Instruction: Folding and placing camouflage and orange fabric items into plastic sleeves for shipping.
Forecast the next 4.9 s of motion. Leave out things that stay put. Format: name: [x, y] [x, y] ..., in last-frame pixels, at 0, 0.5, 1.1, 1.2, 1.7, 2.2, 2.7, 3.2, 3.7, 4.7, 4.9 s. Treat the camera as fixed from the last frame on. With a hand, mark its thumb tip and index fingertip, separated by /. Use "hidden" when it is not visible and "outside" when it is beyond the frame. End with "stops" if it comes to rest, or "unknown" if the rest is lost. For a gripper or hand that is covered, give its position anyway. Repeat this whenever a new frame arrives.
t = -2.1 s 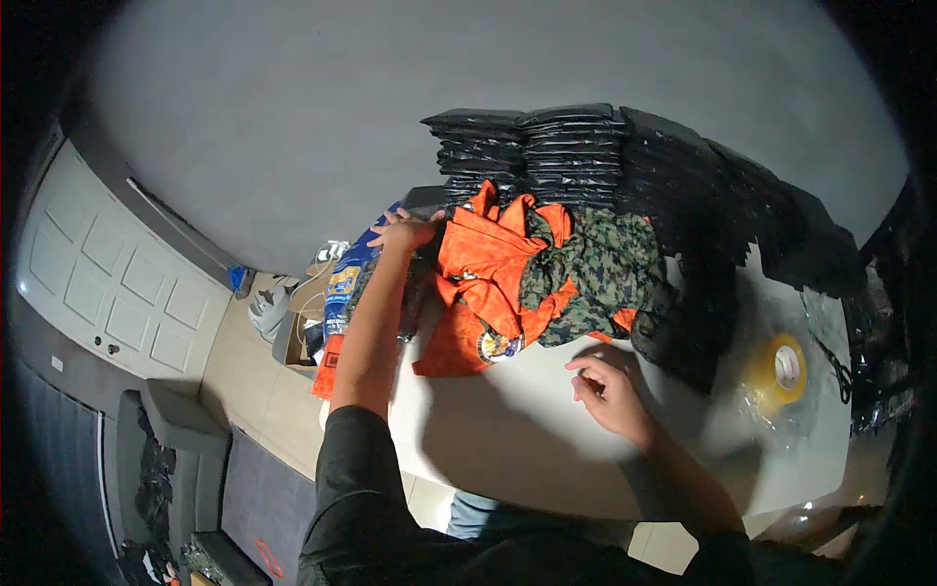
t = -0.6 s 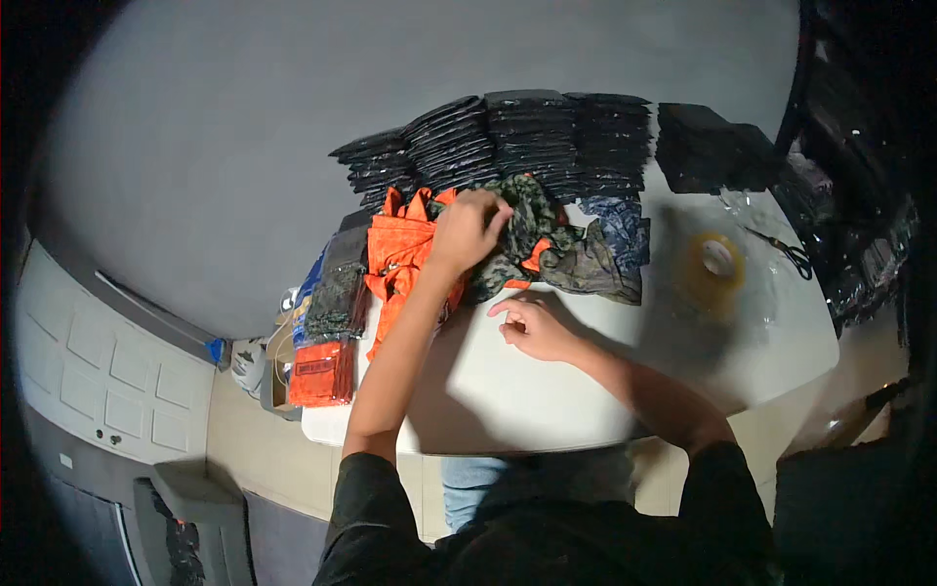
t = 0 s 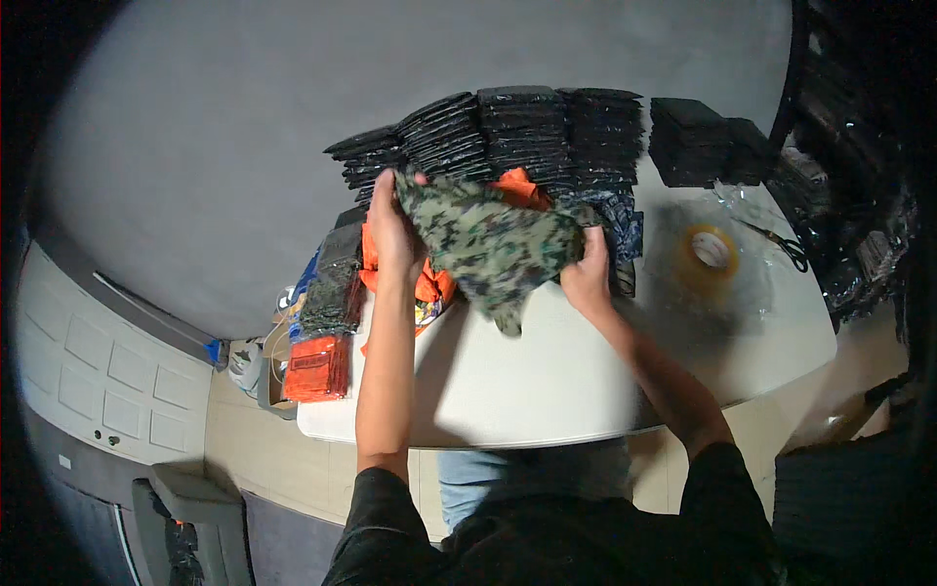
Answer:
green camouflage neck gaiter: [490, 245] [487, 260] [495, 320] [492, 315] [482, 300] [488, 280] [489, 260] [463, 286] [459, 289] [486, 265] [491, 264]
left hand: [383, 172]/[410, 170] [389, 218]/[386, 215] [423, 247]/[412, 225] [405, 239]/[394, 219] [385, 266]/[380, 249] [356, 262]/[352, 246] [345, 248]/[343, 231] [336, 238]/[344, 235] [351, 233]/[335, 240] [358, 241]/[356, 249] [350, 241]/[353, 247]
right hand: [551, 251]/[572, 209] [568, 251]/[565, 247] [525, 311]/[525, 291] [532, 303]/[535, 289] [559, 252]/[562, 248] [607, 211]/[605, 202] [623, 196]/[618, 189] [629, 183]/[621, 212] [563, 329]/[594, 314] [636, 202]/[645, 207] [638, 203]/[637, 217]

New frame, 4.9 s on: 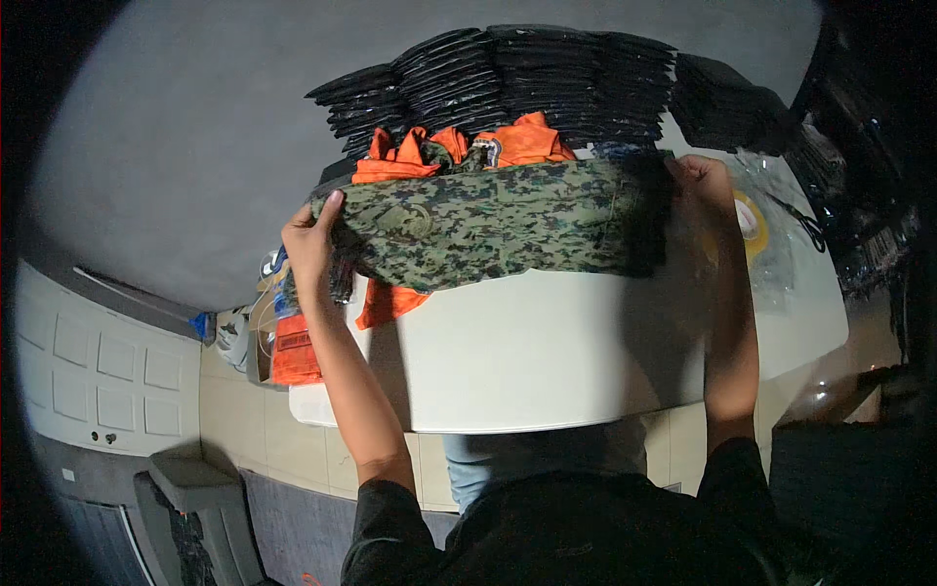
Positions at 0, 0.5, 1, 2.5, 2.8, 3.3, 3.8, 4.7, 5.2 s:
green camouflage neck gaiter: [501, 220] [500, 223] [496, 217] [504, 244] [498, 209] [535, 335] [535, 353] stops
left hand: [337, 197]/[340, 203] [318, 191]/[322, 197] [304, 196]/[296, 190] [313, 232]/[324, 232] [290, 210]/[302, 203] [393, 404]/[397, 401] [405, 437]/[395, 415] [479, 364]/[448, 299] [472, 371]/[433, 304]
right hand: [667, 160]/[663, 175] [653, 153]/[643, 157] [645, 165]/[640, 144] [703, 172]/[698, 173] [714, 136]/[704, 129] [705, 349]/[696, 338] [702, 387]/[697, 378] [594, 329]/[595, 286] [578, 304]/[576, 301]

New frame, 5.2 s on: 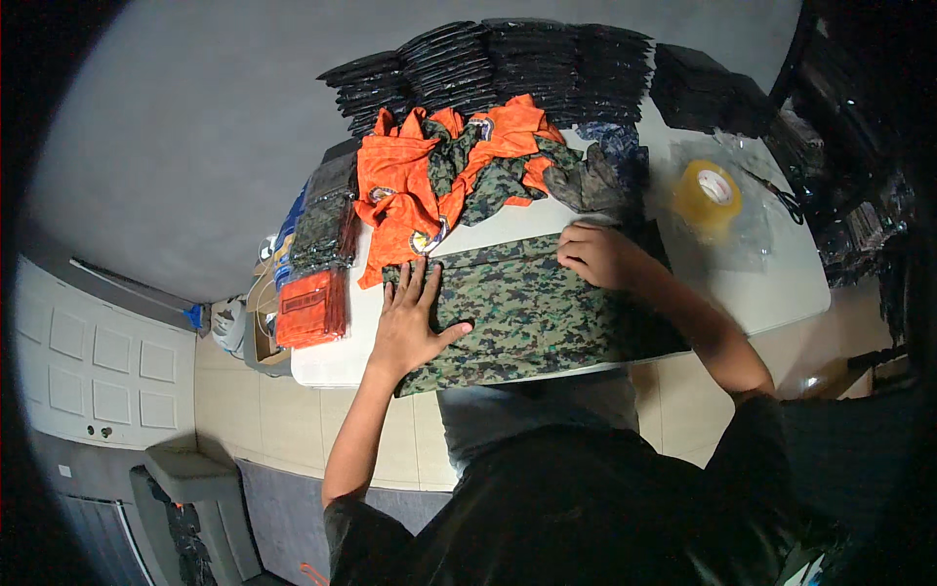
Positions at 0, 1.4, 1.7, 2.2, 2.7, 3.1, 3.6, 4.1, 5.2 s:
green camouflage neck gaiter: [527, 311] [532, 315] [532, 298] [529, 278] [531, 280] [529, 281] [533, 282] [532, 284] [528, 296]
left hand: [469, 328]/[433, 266] [394, 392]/[409, 373] [386, 361]/[394, 350] [394, 268]/[394, 278] [394, 274]/[389, 288] [391, 279]/[385, 288] [404, 285]/[391, 284] [431, 290]/[419, 275] [444, 308]/[430, 277]
right hand: [568, 265]/[566, 262] [697, 348]/[681, 331] [694, 303]/[687, 297] [655, 234]/[659, 233] [659, 237]/[664, 235] [665, 232]/[669, 233] [661, 240]/[670, 236] [635, 249]/[641, 237] [630, 294]/[639, 250]

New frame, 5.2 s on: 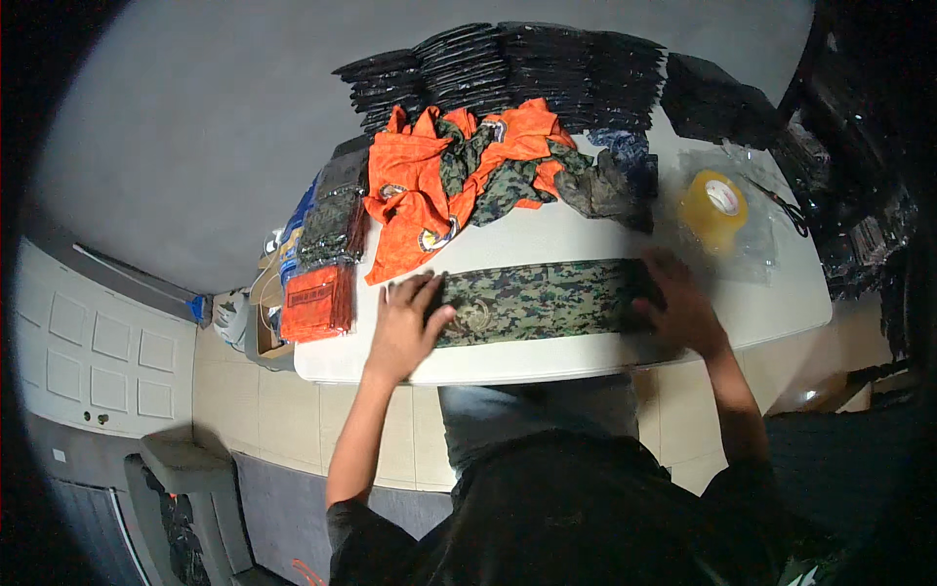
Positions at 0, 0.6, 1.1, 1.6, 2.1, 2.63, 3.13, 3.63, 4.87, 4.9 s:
green camouflage neck gaiter: [536, 300] [542, 288] [534, 254] [531, 286] [529, 286] [524, 290] [528, 289] [509, 300] [573, 282] [574, 281]
left hand: [450, 310]/[438, 278] [410, 282]/[404, 276] [387, 299]/[392, 290] [410, 336]/[417, 315] [473, 333]/[478, 315] [399, 324]/[390, 330] [405, 330]/[390, 331] [378, 336]/[372, 343] [612, 269]/[604, 260] [617, 271]/[610, 261]
right hand: [636, 302]/[647, 258] [669, 262]/[667, 251] [691, 261]/[679, 247] [660, 309]/[653, 288] [584, 299]/[605, 242] [409, 281]/[400, 278] [406, 287]/[400, 285] [382, 291]/[372, 288] [619, 230]/[606, 228] [621, 233]/[610, 231]

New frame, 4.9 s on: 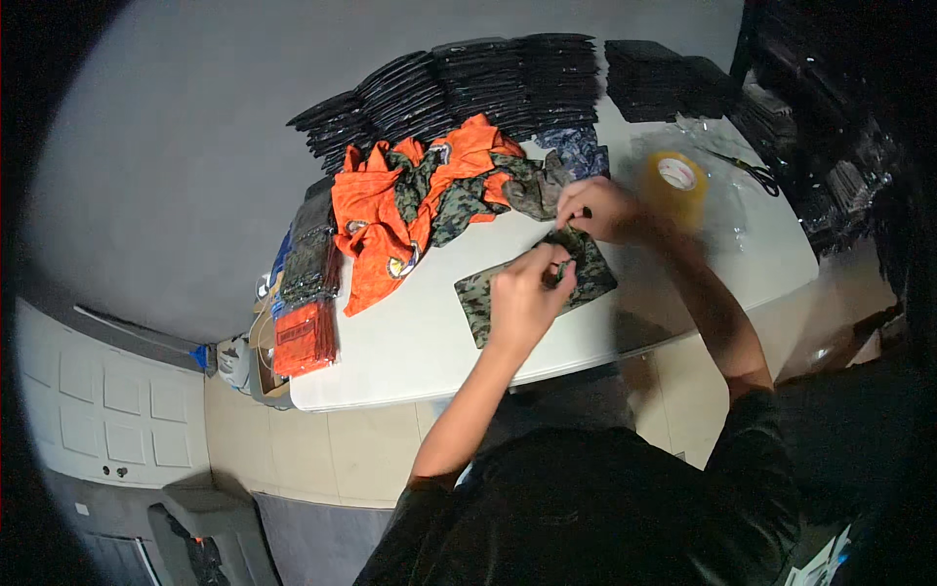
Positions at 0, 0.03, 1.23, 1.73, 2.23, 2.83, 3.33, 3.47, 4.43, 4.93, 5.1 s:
green camouflage neck gaiter: [536, 284] [537, 283] [535, 288] [542, 283] [498, 319] [493, 332] [493, 319] [492, 314] [501, 298] [503, 305] [495, 296]
left hand: [568, 265]/[558, 258] [574, 266]/[565, 258] [504, 326]/[487, 285] [431, 318]/[432, 311] [472, 405]/[462, 354] [453, 406]/[456, 385] [462, 368]/[457, 361] [463, 350]/[457, 351] [474, 277]/[460, 269] [473, 286]/[460, 273] [468, 277]/[461, 263]
right hand: [576, 226]/[563, 226] [579, 228]/[568, 228] [552, 306]/[565, 250] [475, 349]/[484, 309] [502, 428]/[472, 393] [520, 390]/[494, 376] [516, 389]/[499, 364] [519, 365]/[509, 342] [521, 266]/[532, 257] [515, 280]/[516, 260] [515, 277]/[515, 259]

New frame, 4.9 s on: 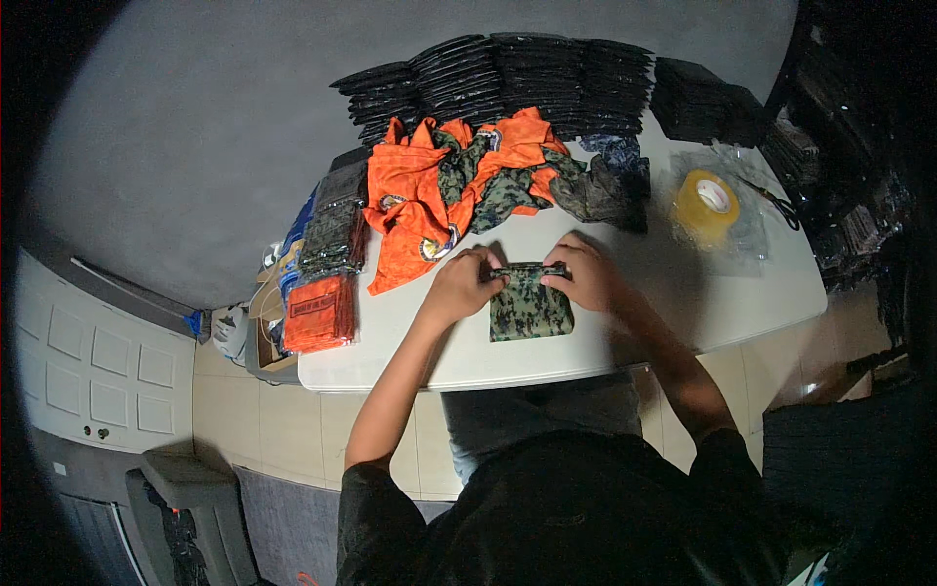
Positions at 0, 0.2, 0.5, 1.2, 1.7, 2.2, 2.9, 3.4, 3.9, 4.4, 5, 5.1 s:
green camouflage neck gaiter: [530, 302] [525, 291] [520, 255] [568, 299] stops
roll of yellowish packing tape: [706, 205] [706, 205] [706, 205] [706, 205] [706, 205] [706, 205] [706, 205] [696, 190] [738, 164] [745, 157] [707, 189] [702, 188]
clear plastic sleeve: hidden hidden hidden hidden hidden hidden hidden hidden [690, 215] [694, 207] [564, 210] [549, 213]
left hand: [503, 280]/[491, 264] [501, 270]/[496, 254] [492, 299]/[505, 279] [499, 350]/[512, 338] [495, 351]/[505, 342] [469, 328]/[471, 318] [469, 323]/[469, 314] [659, 199]/[646, 206] [658, 188]/[651, 194] [657, 170]/[650, 170] [504, 192]/[499, 192] [498, 197]/[492, 198]
right hand: [546, 278]/[548, 258] [547, 275]/[549, 257] [564, 284]/[555, 269] [499, 303]/[494, 266] [497, 304]/[491, 267] [528, 308]/[538, 266] [671, 181]/[678, 181] [681, 193]/[697, 195] [726, 160]/[740, 172] [731, 164]/[749, 167] [700, 213]/[705, 188] [691, 199]/[696, 176]

